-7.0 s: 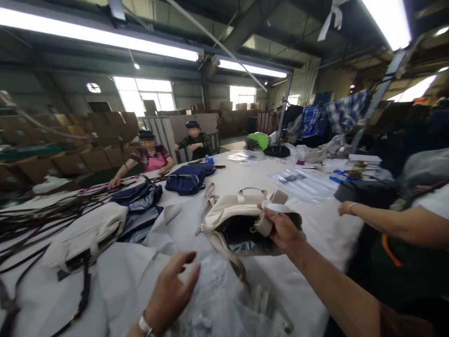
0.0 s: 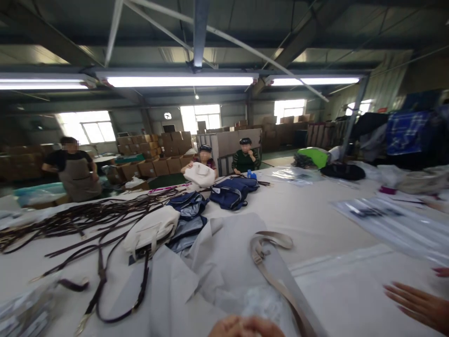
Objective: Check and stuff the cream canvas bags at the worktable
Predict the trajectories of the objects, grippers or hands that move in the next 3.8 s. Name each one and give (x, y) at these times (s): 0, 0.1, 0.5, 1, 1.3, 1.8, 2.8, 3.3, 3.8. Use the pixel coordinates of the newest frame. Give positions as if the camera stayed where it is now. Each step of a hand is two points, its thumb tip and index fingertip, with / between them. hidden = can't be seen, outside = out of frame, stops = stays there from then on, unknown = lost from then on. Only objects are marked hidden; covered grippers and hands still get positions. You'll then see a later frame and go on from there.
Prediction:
beige webbing shoulder strap: hidden outside outside (251, 282) (224, 282) (227, 267) (249, 321) (243, 309) (247, 316)

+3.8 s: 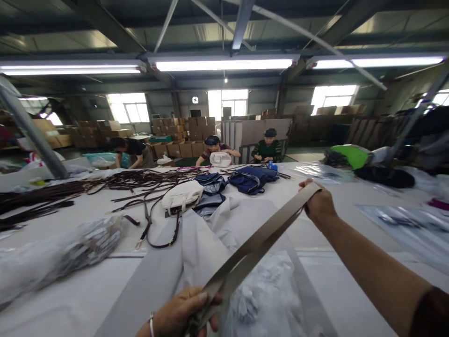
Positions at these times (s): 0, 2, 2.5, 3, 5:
beige webbing shoulder strap: (258, 245) (253, 250) (270, 246) (266, 265) (245, 305)
left hand: (207, 292)/(217, 302) (242, 264)/(233, 275) unknown
right hand: (306, 178)/(302, 186) (262, 217)/(254, 222) (266, 217)/(259, 221) (285, 225)/(279, 224) (246, 278)/(243, 274)

